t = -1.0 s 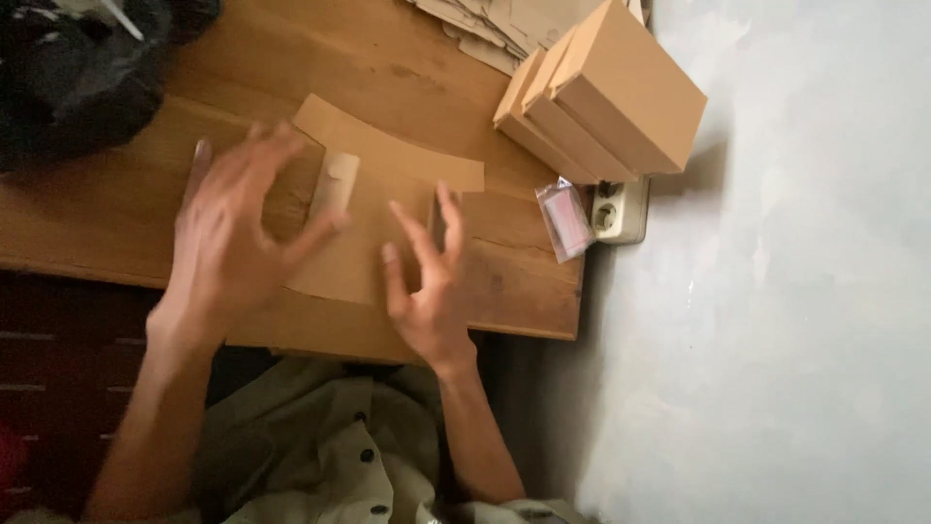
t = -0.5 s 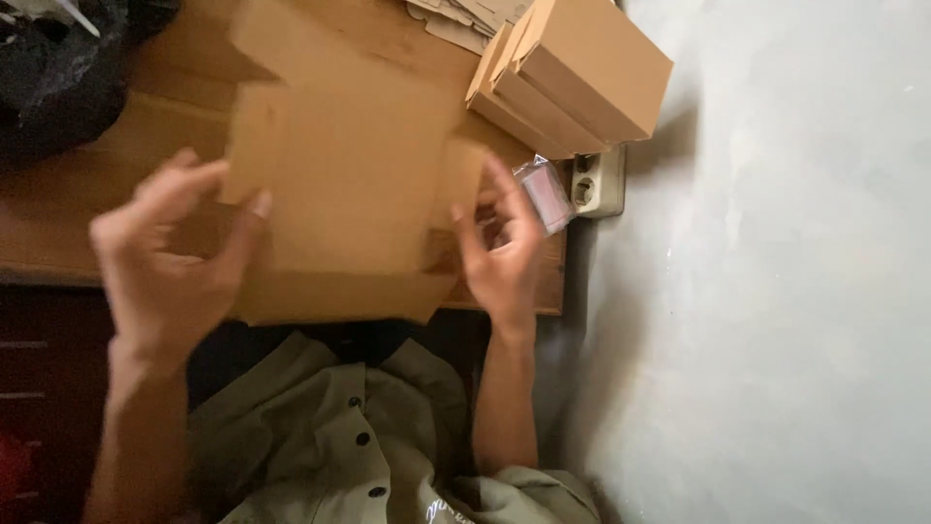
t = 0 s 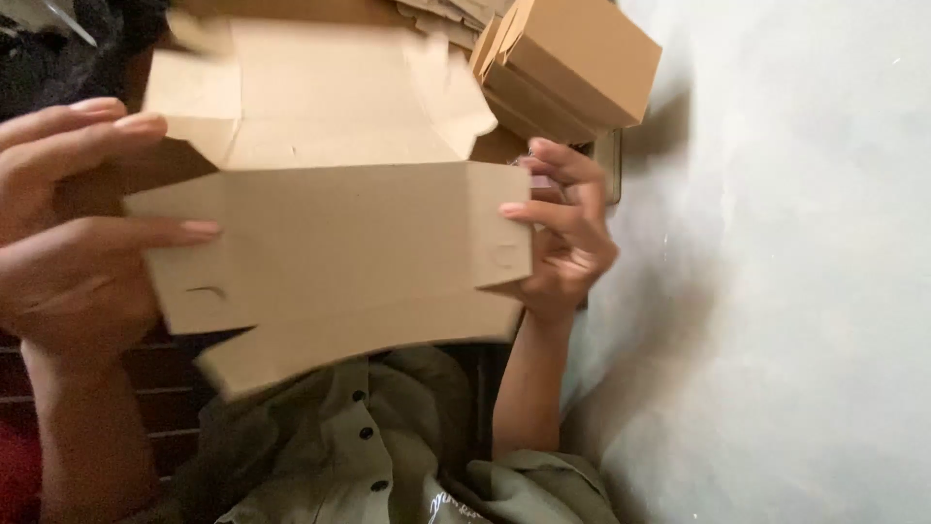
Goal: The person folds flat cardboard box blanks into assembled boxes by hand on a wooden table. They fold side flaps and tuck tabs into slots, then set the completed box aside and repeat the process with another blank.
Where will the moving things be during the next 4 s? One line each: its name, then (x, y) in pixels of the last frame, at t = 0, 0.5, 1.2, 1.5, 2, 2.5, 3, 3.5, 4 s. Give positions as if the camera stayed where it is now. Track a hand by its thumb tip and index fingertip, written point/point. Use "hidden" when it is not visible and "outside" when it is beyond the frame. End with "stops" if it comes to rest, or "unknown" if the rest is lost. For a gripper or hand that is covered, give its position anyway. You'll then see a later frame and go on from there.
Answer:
flat cardboard box blank: (346, 182) (338, 172) (333, 162) (333, 160) (326, 162) stops
left hand: (137, 216)/(202, 222) (251, 211)/(314, 175) (377, 181)/(369, 123) (391, 171)/(405, 73) (383, 171)/(392, 76) (385, 171)/(392, 79) stops
right hand: (481, 266)/(506, 214) (430, 221)/(399, 227) (425, 170)/(402, 163) (399, 170)/(398, 155) (397, 181)/(419, 167) (393, 164)/(415, 165) (395, 169)/(411, 155) (395, 191)/(408, 155) (395, 173)/(412, 155)

